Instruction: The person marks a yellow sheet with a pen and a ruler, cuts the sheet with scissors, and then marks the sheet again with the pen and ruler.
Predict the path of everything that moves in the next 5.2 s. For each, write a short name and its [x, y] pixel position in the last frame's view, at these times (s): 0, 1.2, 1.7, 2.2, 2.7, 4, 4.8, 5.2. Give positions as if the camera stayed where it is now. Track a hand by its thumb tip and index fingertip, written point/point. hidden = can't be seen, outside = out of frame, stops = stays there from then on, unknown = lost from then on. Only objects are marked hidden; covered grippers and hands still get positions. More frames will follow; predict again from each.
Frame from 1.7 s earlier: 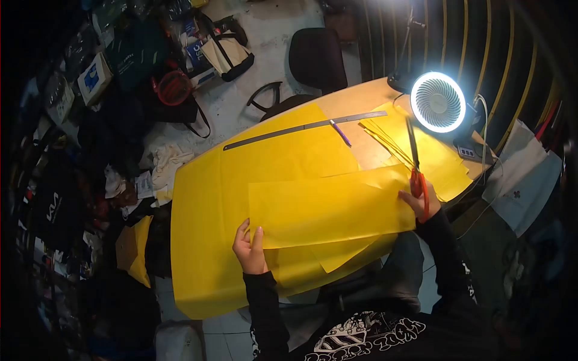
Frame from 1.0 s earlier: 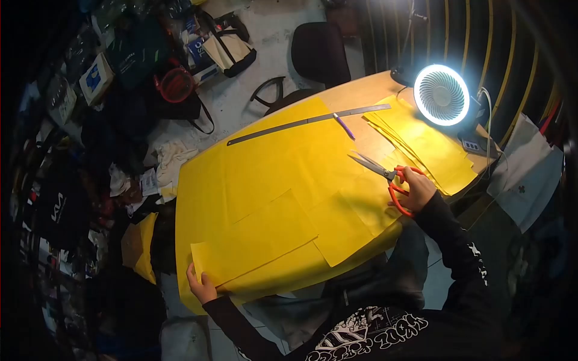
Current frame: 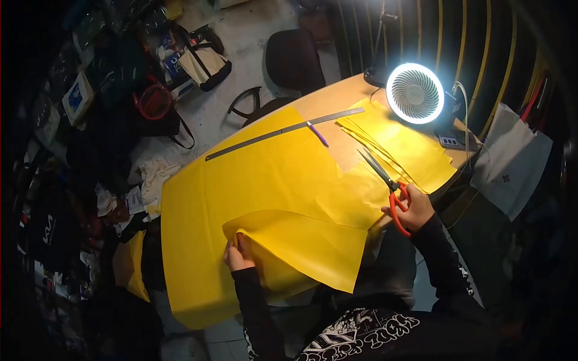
red-handled scissors: [393, 187] [393, 154] [400, 149] [407, 209] [402, 197] [466, 225] [373, 157] [379, 161]
cut yellow sheet piece: [303, 245] [333, 217] [352, 216] [352, 212] [365, 206] [401, 146] [390, 137] [390, 137]
left hand: [233, 241]/[233, 234] [279, 261]/[262, 250] [311, 239]/[289, 221] [321, 220]/[306, 208] [327, 209]/[331, 199] [389, 148]/[372, 148] [306, 173]/[289, 160] [306, 173]/[288, 160]
right hand: [383, 212]/[401, 196] [392, 172]/[402, 165] [400, 165]/[408, 151] [398, 227]/[410, 224] [388, 217]/[394, 205] [452, 226]/[458, 230] [382, 170]/[390, 157] [336, 131]/[336, 123]

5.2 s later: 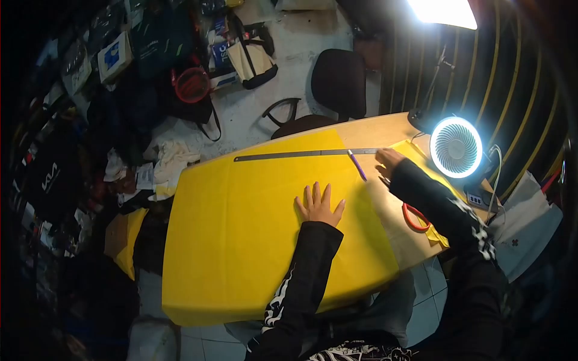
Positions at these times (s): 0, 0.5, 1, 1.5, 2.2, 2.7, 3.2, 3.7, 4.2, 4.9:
red-handled scissors: [411, 212] [411, 212] [411, 212] [411, 212] [411, 212] [411, 212] [411, 212] [411, 212] [408, 197] [426, 187]
long steel ruler: [313, 153] [310, 153] [306, 150] [302, 133] [319, 155] [294, 208] [288, 212] [290, 212] [300, 210] [309, 207]
left hand: [341, 202]/[327, 185] [341, 201]/[327, 184] [342, 204]/[324, 187] [341, 204]/[324, 187] [293, 185]/[266, 177] [286, 221]/[283, 209] [277, 219]/[275, 213] [282, 219]/[280, 213] [296, 216]/[296, 209] [312, 213]/[310, 207]
right hand: [378, 167]/[381, 160] [359, 150]/[359, 146] [361, 149]/[361, 146] [354, 130]/[354, 125] [360, 171]/[364, 160] [326, 216]/[330, 205] [342, 210]/[341, 201] [378, 201]/[376, 191] [414, 205]/[417, 195] [421, 204]/[434, 197]

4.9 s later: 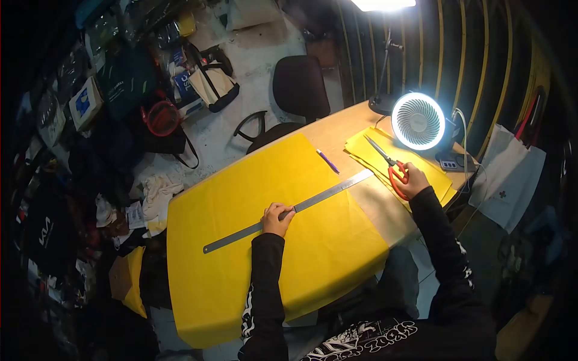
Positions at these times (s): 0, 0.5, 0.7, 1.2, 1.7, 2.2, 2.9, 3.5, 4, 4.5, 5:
red-handled scissors: [392, 164] [390, 186] [383, 178] [380, 176] [381, 176] [383, 174] [393, 162] stops
right hand: [392, 181]/[404, 172] [383, 204]/[393, 197] [376, 196]/[388, 189] [373, 195]/[387, 186] [373, 193]/[387, 185] [374, 192]/[390, 184] [394, 171]/[403, 166] [353, 193]/[346, 180] [357, 191]/[348, 177] stops

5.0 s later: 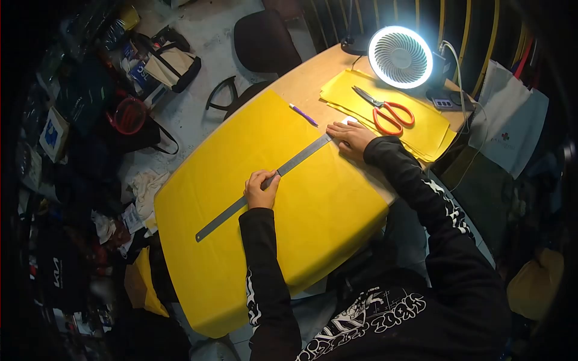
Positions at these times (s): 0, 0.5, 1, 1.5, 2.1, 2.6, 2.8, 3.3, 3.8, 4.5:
long steel ruler: [277, 173] [277, 174] [275, 175] [273, 177] [267, 183] stops
purple pen: [303, 115] [303, 115] [300, 112] [320, 98] [338, 117] stops
left hand: [277, 178]/[273, 174] [277, 178]/[272, 174] [278, 179]/[274, 175] [276, 181]/[272, 174] [237, 213]/[231, 205] [229, 218]/[225, 211] stops
right hand: [341, 143]/[329, 128] [340, 144]/[329, 128] [302, 114]/[308, 107] [317, 99]/[316, 100] [333, 126]/[331, 121] [331, 131]/[330, 123] [331, 136]/[331, 126] [333, 130]/[331, 126] stops

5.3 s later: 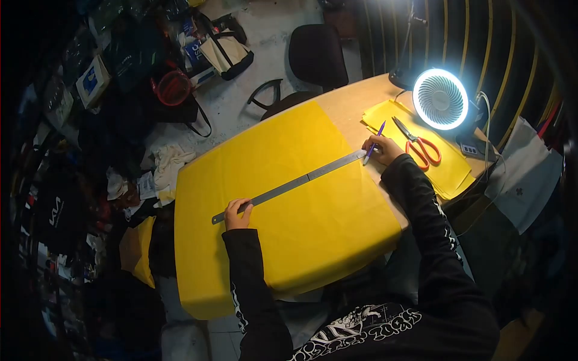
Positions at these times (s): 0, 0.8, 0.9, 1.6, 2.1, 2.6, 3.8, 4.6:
purple pen: [375, 142] [354, 158] [344, 164] [326, 176] [326, 176] [326, 176] [377, 162] [376, 162]
right hand: [371, 153]/[369, 150] [359, 146]/[347, 154] [338, 158]/[331, 163] [316, 178]/[321, 180] [315, 180]/[320, 180] [315, 180]/[320, 180] [366, 160]/[368, 162] [364, 161]/[368, 161]

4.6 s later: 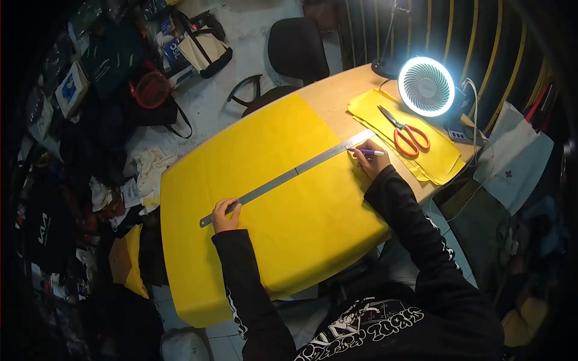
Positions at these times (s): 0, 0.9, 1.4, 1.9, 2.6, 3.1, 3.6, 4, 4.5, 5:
long steel ruler: [287, 176] [286, 177] [287, 178] [287, 177] [270, 168] [261, 173] [271, 182] [283, 189] [291, 191] [300, 193]
purple pen: [366, 152] [373, 154] [358, 163] stops
left hand: [238, 206]/[235, 201] [242, 207]/[235, 201] [243, 209]/[234, 204] [245, 211]/[232, 208] [246, 207]/[229, 214] [274, 206]/[257, 200] [299, 222]/[287, 207] [317, 239]/[304, 221] [324, 245]/[315, 225] [336, 249]/[325, 229]
right hand: [354, 151]/[358, 151] [362, 149]/[360, 145] [351, 164]/[348, 159] [349, 173]/[349, 161] stops

